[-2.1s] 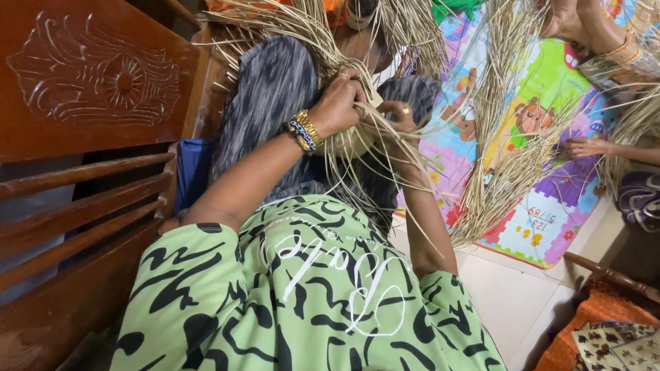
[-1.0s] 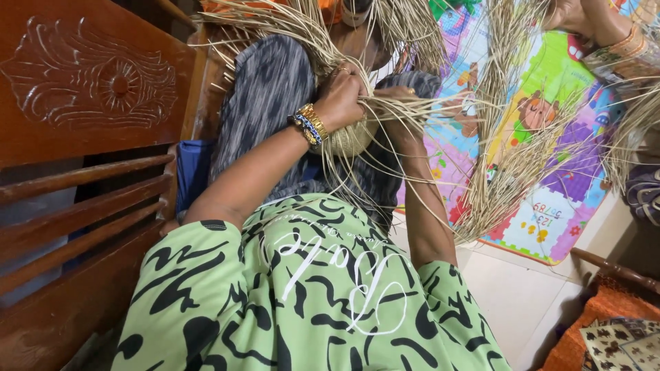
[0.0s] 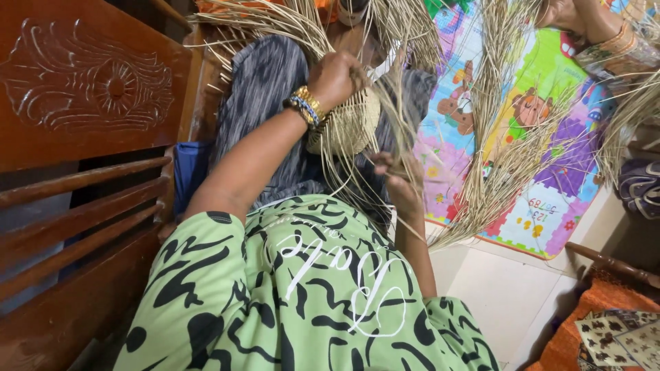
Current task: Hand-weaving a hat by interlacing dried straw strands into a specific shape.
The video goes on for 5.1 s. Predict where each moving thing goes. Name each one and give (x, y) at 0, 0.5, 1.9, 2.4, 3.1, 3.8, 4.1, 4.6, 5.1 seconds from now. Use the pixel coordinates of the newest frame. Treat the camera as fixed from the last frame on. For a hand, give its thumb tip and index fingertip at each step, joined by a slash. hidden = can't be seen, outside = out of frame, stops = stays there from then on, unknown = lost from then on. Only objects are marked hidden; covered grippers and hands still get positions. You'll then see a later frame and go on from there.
right hand: (388, 178)/(395, 152) (439, 234)/(421, 239) (366, 111)/(370, 110) (389, 88)/(386, 91) (380, 104)/(371, 101) (367, 110)/(359, 109) (351, 111)/(344, 112) (338, 98)/(343, 96) (369, 81)/(364, 81)

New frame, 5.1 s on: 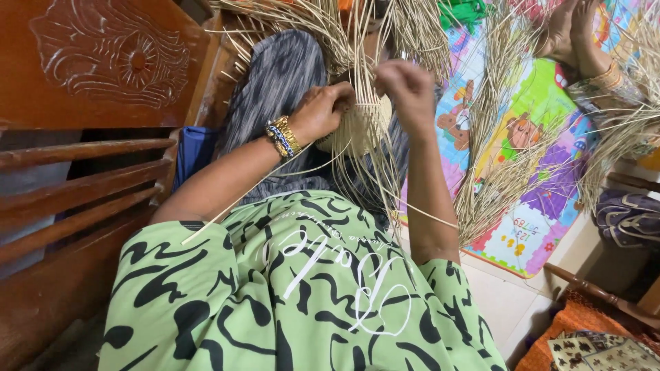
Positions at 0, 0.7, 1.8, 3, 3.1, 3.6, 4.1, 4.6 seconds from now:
partly woven straw hat: (358, 126) (368, 112) (350, 129) (356, 127) (356, 127) (354, 131) stops
left hand: (338, 105)/(349, 103) (260, 78)/(254, 78) (357, 95)/(340, 92) (381, 91)/(352, 97) (377, 105)/(355, 102) (378, 105)/(366, 94) (374, 84)/(360, 95) (377, 107)/(368, 99)
right hand: (386, 78)/(381, 77) (308, 123)/(332, 109) (402, 199)/(396, 178) (384, 221)/(385, 209) (383, 220)/(383, 202) (407, 183)/(412, 183) (424, 161)/(421, 164) (422, 162)/(421, 162)

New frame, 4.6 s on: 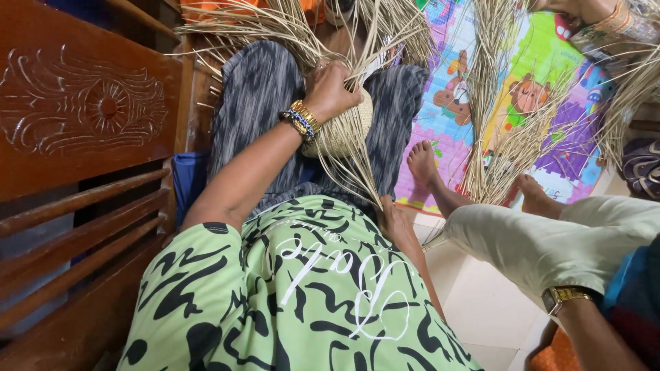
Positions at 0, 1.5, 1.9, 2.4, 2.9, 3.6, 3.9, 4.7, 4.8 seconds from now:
partly woven straw hat: (343, 126) (290, 101) (335, 109) (335, 117) (348, 110) stops
left hand: (360, 97)/(349, 91) (282, 73)/(262, 53) (320, 85)/(317, 70) (329, 93)/(327, 75) (328, 98)/(326, 77) (335, 100)/(328, 71) (338, 100)/(329, 70) (346, 92)/(333, 67) (347, 92)/(332, 67)
right hand: (421, 145)/(420, 145) (372, 138)/(370, 130) (345, 117)/(357, 75) (330, 104)/(332, 94) (372, 24)/(375, 12) (346, 83)/(348, 81) (354, 87)/(352, 83) (349, 86)/(354, 81) (347, 85)/(352, 82)

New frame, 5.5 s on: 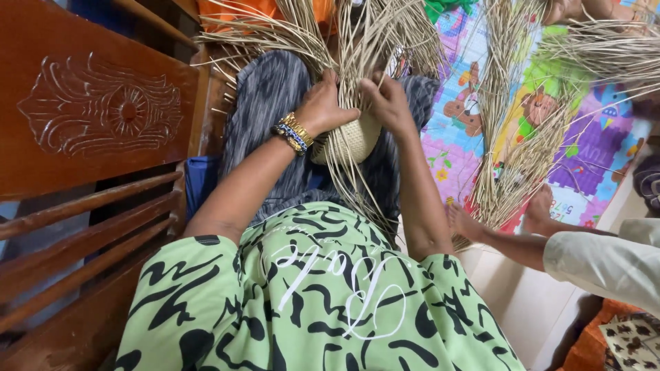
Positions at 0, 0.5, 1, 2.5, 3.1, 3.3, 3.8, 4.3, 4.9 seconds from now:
left hand: (362, 113)/(339, 87) (359, 114)/(345, 92) (353, 109)/(356, 93) (341, 103)/(342, 99) (342, 104)/(343, 101) (343, 107)/(346, 102) (347, 104)/(347, 102) (347, 104)/(348, 101) (353, 106)/(355, 105)
right hand: (360, 88)/(365, 95) (363, 93)/(365, 95) (378, 88)/(375, 93) (360, 108)/(353, 95) (353, 115)/(352, 113) (348, 114)/(352, 103) (355, 118)/(352, 110) (354, 118)/(365, 96) (358, 124)/(366, 105)

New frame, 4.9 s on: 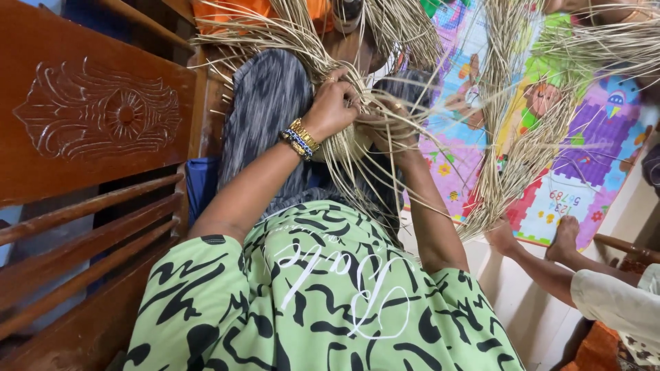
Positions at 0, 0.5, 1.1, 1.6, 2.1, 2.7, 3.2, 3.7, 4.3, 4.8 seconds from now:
left hand: (355, 108)/(357, 106) (357, 107)/(357, 104) (361, 104)/(359, 103) (365, 103)/(360, 99) (363, 77)/(354, 82) (362, 60)/(333, 49) (363, 111)/(336, 86) (363, 111)/(343, 99) (364, 82)/(337, 78) (353, 38)/(323, 59)
right hand: (360, 125)/(368, 106) (388, 99)/(388, 100) (403, 85)/(410, 104) (366, 120)/(369, 120) (379, 157)/(379, 153) (450, 237)/(415, 246) (419, 143)/(416, 142) (366, 118)/(362, 104) (369, 110)/(371, 110) (387, 84)/(390, 98)

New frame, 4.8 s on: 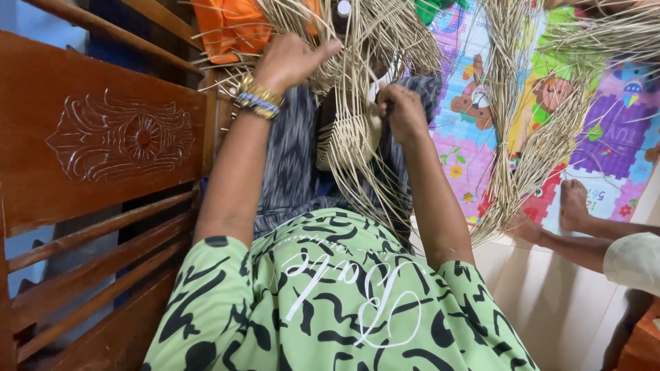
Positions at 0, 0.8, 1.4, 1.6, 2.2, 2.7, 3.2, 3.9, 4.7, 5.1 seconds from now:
left hand: (340, 44)/(313, 68) (327, 120)/(324, 125) (324, 119)/(332, 118) (323, 118)/(330, 117) (329, 114)/(329, 120) (329, 114)/(329, 120) (323, 116)/(324, 124) (325, 115)/(326, 117) (320, 117)/(327, 109) (324, 119)/(330, 107)
right hand: (381, 85)/(386, 99) (374, 110)/(363, 108) (369, 108)/(357, 108) (363, 112)/(351, 113) (339, 82)/(331, 82) (341, 101)/(349, 99) (350, 79)/(359, 78) (352, 105)/(349, 106) (333, 112)/(332, 102) (331, 82)/(334, 81)

